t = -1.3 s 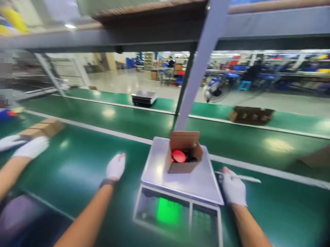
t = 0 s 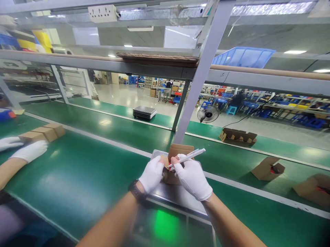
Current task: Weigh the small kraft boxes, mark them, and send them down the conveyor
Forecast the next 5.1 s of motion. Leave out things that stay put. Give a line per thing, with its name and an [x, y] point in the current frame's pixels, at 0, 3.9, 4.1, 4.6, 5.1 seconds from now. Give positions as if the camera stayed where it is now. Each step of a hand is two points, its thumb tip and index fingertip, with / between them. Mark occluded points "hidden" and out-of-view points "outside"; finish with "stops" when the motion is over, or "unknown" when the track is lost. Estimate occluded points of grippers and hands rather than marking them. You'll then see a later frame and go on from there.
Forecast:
white marker pen: [189, 157] [258, 174] [249, 175] [206, 180] [186, 165]
small kraft box with red parts: [268, 169] [186, 164] [182, 173] [176, 175] [175, 175]
small kraft box with red parts: [315, 190] [234, 162] [209, 162] [198, 160] [198, 160]
left hand: [164, 159]/[164, 167] [185, 179]/[178, 157] [181, 188]/[176, 167] [163, 164]/[164, 177] [163, 166]/[165, 176]
right hand: [174, 158]/[174, 167] [243, 164]/[241, 168] [220, 161]/[221, 166] [180, 176]/[178, 183] [170, 164]/[171, 176]

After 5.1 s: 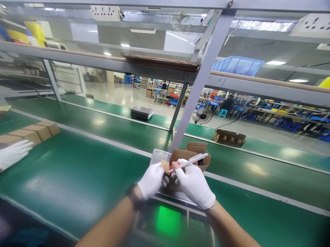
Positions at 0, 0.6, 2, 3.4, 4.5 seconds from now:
white marker pen: [189, 163] [190, 163] [252, 222] [202, 175] [188, 157]
small kraft box with red parts: [178, 172] [178, 171] [94, 156] hidden hidden
small kraft box with red parts: [199, 156] [199, 156] [199, 156] [183, 168] [182, 166]
left hand: [167, 163]/[168, 174] [166, 163]/[168, 173] [116, 170]/[108, 172] [169, 161]/[169, 168] [170, 161]/[170, 168]
right hand: [174, 161]/[175, 172] [175, 161]/[176, 173] [236, 206]/[239, 203] [184, 166]/[178, 166] [175, 158]/[175, 167]

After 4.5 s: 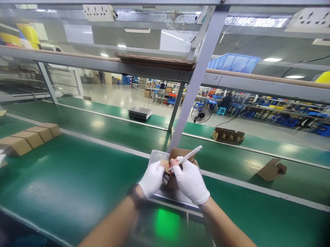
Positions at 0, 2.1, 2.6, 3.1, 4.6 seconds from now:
white marker pen: [186, 158] hidden hidden [233, 212] [190, 155]
small kraft box with red parts: [179, 168] [88, 156] stops
small kraft box with red parts: [272, 169] [272, 169] [272, 169] [272, 169] [181, 162]
left hand: [167, 163]/[168, 170] [129, 169]/[126, 173] [128, 170]/[125, 174] [126, 173]/[124, 181] [169, 157]/[170, 165]

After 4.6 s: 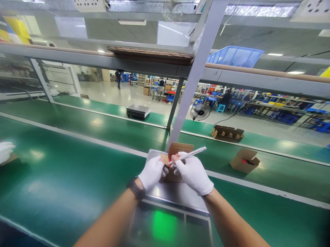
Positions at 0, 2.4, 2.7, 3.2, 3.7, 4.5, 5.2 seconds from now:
white marker pen: [188, 155] hidden hidden hidden [205, 216] [194, 153] [189, 154]
small kraft box with red parts: [178, 163] [78, 155] [78, 155] [78, 155] [78, 155] hidden hidden
small kraft box with red parts: [244, 161] [201, 158] [181, 169] [181, 169] [183, 169] [181, 166] [181, 165]
left hand: [166, 157]/[167, 165] [116, 164]/[114, 169] [124, 171]/[121, 174] [128, 174]/[126, 178] [165, 160]/[159, 161] [170, 161]/[172, 168] [170, 162]/[173, 168]
right hand: [174, 155]/[173, 164] [211, 153]/[211, 156] [216, 183]/[212, 180] [215, 206]/[211, 201] [198, 194]/[193, 180] [180, 155]/[179, 164] [177, 157]/[176, 162]

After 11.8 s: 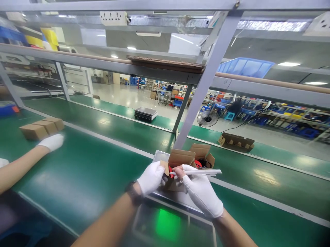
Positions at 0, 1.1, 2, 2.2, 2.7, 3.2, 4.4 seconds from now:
white marker pen: [197, 172] [190, 165] [189, 165] [196, 167] [245, 210] outside [209, 201]
small kraft box with red parts: [178, 171] [180, 171] [180, 171] [180, 170] [125, 144] [90, 152] hidden
small kraft box with red parts: [202, 158] [202, 158] [202, 158] [202, 158] [202, 158] [202, 158] [180, 170]
left hand: [166, 163]/[167, 172] [167, 163]/[167, 173] [168, 161]/[168, 173] [164, 161]/[166, 172] [134, 159]/[127, 154] [107, 169]/[98, 171] [164, 162]/[165, 173]
right hand: [177, 169]/[174, 173] [173, 163]/[176, 174] [173, 163]/[176, 174] [179, 164]/[180, 173] unknown

